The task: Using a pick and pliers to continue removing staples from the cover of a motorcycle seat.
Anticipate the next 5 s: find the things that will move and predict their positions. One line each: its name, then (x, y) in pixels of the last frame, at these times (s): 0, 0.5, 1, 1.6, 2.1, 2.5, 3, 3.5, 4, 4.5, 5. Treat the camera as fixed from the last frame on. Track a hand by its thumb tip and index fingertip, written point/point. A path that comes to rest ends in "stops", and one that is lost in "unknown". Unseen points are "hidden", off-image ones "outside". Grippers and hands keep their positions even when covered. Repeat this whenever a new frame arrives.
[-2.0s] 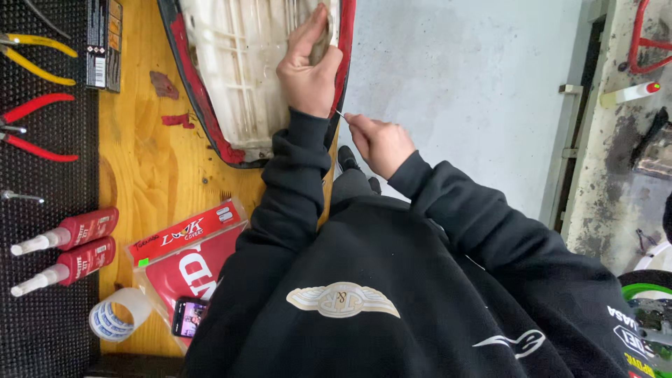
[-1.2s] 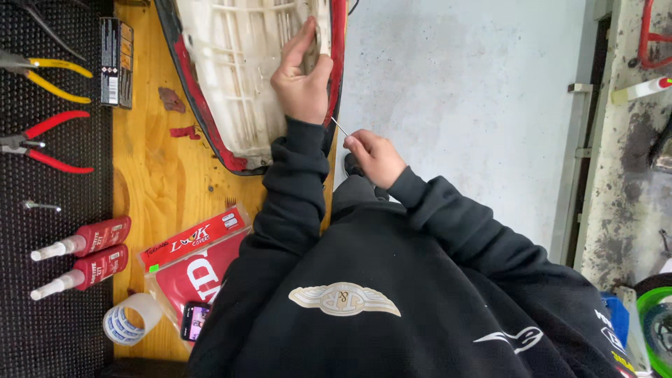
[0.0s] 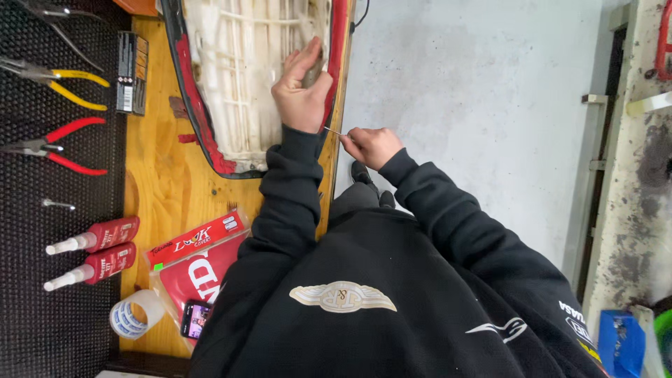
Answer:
motorcycle seat with white base and red cover: (255, 69) (239, 68) (249, 64) (239, 73) (237, 74) (236, 75) (234, 77) (240, 74) (229, 74) (237, 65) (242, 71)
thin metal pick with orange end: (343, 135) (330, 133) (330, 132) (330, 131) (330, 133) (329, 132) (328, 132) (329, 133) (331, 136) (326, 135) (325, 133)
left hand: (328, 69)/(318, 43) (303, 69)/(288, 40) (319, 71)/(307, 39) (301, 65)/(287, 38) (298, 64)/(285, 36) (297, 65)/(284, 37) (300, 64)/(287, 40) (305, 69)/(295, 41) (238, 59)/(231, 50) (194, 49)/(146, 42) (195, 53)/(143, 40)
right hand: (342, 139)/(361, 145) (329, 135)/(348, 149) (317, 109)/(318, 108) (330, 136)/(337, 130) (331, 134)/(332, 136) (328, 134)/(332, 136) (329, 136)/(335, 137) (327, 137)/(333, 140) (330, 143)/(330, 132) (325, 143)/(338, 142) (325, 136)/(328, 143)

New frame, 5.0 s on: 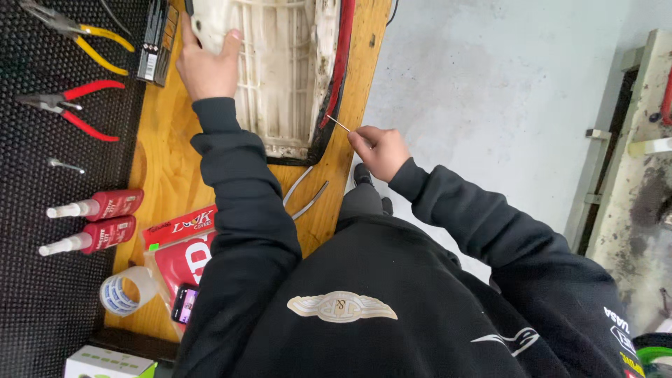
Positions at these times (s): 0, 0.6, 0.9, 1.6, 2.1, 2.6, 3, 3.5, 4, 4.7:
motorcycle seat with white base and red cover: (275, 58) (275, 50) (274, 45) (278, 48) (278, 44) (279, 51) (279, 52) (286, 51) (295, 58) (300, 59)
thin metal pick with orange end: (351, 132) (354, 133) (354, 132) (350, 120) (351, 126) (351, 133) (346, 121) (353, 126) (362, 135) (365, 125)
left hand: (233, 33)/(181, 12) (233, 31)/(180, 10) (231, 32)/(182, 10) (237, 29)/(183, 8) (236, 27)/(182, 9) (235, 33)/(183, 13) (235, 30)/(180, 12) (242, 32)/(187, 17) (251, 37)/(195, 24) (253, 36)/(196, 21)
right hand: (352, 135)/(352, 143) (352, 141)/(355, 139) (353, 139)/(363, 136) (348, 120)/(371, 130) (317, 113)/(333, 123) (350, 142)/(359, 144) (346, 126)/(367, 130) (360, 131)/(366, 140) (369, 147)/(362, 131) (377, 134)/(364, 126)

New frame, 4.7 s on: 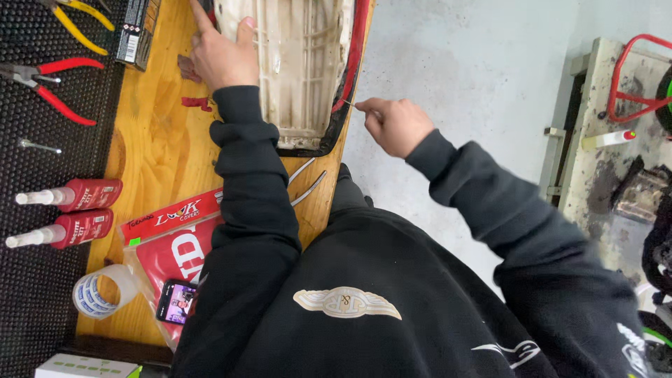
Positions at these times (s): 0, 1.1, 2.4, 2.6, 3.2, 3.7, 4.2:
thin metal pick with orange end: (360, 106) (355, 119) (358, 112) (360, 115) (354, 114) (354, 112) (353, 109)
right hand: (373, 114)/(359, 108) (363, 124)/(351, 117) (362, 119)/(355, 110) (362, 118)/(353, 113) (364, 118)/(349, 113) (360, 124)/(352, 107) (355, 115)/(356, 110)

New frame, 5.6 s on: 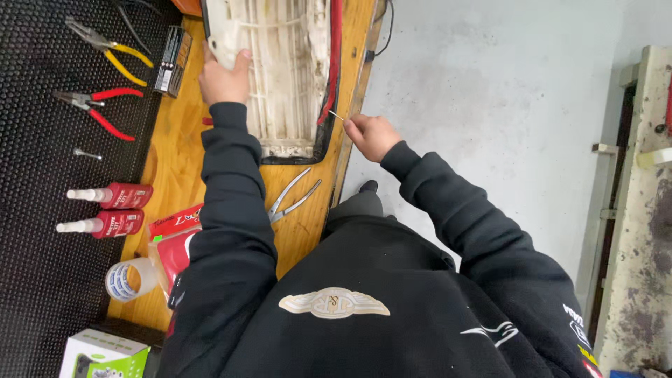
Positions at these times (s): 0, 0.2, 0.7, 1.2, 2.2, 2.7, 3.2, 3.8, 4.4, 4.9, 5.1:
thin metal pick with orange end: (348, 122) (348, 124) (353, 135) (294, 179) (265, 193) stops
silver cutting pliers: (286, 203) (286, 203) (286, 203) (286, 203) (280, 216) (323, 192) (368, 149) (365, 170) (357, 149) (352, 153) (353, 153)
left hand: (243, 52)/(203, 42) (246, 53)/(202, 43) (241, 55)/(215, 49) (240, 58)/(209, 55) (198, 277)/(166, 302) (204, 284)/(152, 309) (220, 176)/(178, 187) (323, 116)/(317, 106) (316, 113)/(315, 110) (318, 118)/(320, 114) (317, 121)/(322, 116)
right hand: (346, 125)/(352, 137) (346, 127)/(350, 137) (353, 141)/(358, 144) (273, 205)/(271, 201) (308, 211)/(295, 198) (347, 198)/(329, 189) (371, 165)/(356, 157) (369, 183)/(379, 189) (371, 157)/(353, 158) (364, 149)/(341, 159) (364, 150)/(341, 159)

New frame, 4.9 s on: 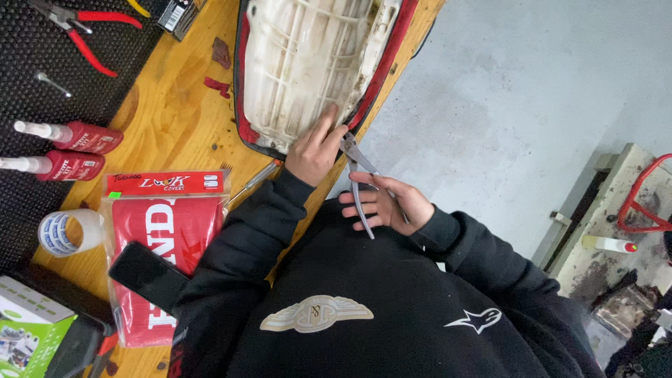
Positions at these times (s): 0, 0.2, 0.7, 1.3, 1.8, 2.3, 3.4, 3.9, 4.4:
silver cutting pliers: (363, 176) (363, 177) (358, 176) (361, 171) (360, 169) (357, 169) (397, 174) (350, 207) (337, 202)
left hand: (341, 130)/(346, 128) (339, 132)/(347, 130) (286, 93)/(260, 76) (256, 74)/(250, 69) (259, 70)/(251, 64) (259, 68)/(256, 71) (266, 88)/(242, 76) (326, 189)/(334, 181) (262, 126)/(265, 128)
right hand: (377, 178)/(349, 177) (377, 180)/(348, 177) (374, 175)/(347, 179) (361, 179)/(360, 196) (358, 176)/(355, 189) (353, 191)/(347, 200) (399, 198)/(398, 198) (347, 220)/(334, 227) (332, 218)/(330, 219)

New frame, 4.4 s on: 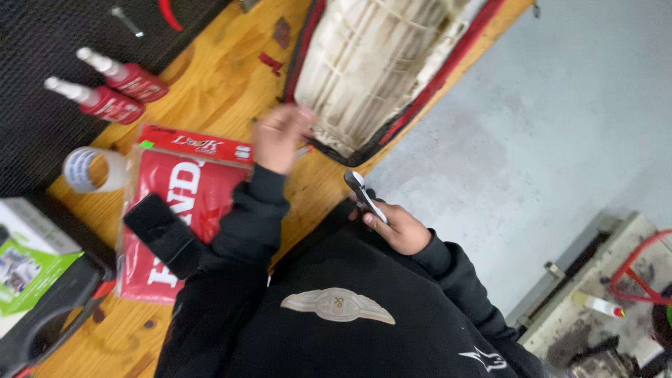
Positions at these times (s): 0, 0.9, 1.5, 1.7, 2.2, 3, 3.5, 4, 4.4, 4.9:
motorcycle seat with white base and red cover: (386, 58) (374, 58) (376, 55) (374, 56) (376, 54) (423, 33) (393, 21) (374, 42) stops
silver cutting pliers: (365, 198) (401, 186) (395, 182) (392, 178) (386, 171) (381, 165) (368, 174) (385, 173) (382, 173) (380, 170)
left hand: (306, 111)/(309, 113) (383, 133)/(398, 117) (394, 117)/(417, 89) (398, 111)/(417, 87) (404, 113)/(403, 110) (416, 112)/(415, 112) (400, 103)/(401, 101) (414, 99)/(411, 98) (418, 101)/(415, 99) (419, 101)/(416, 103)
right hand: (359, 212)/(354, 213) (398, 200)/(380, 191) (392, 195)/(373, 189) (392, 186)/(365, 185) (389, 174)/(357, 179) (379, 189)/(380, 180) (368, 196)/(364, 186) (379, 184)/(365, 193) (382, 176)/(354, 180) (382, 171)/(354, 175)

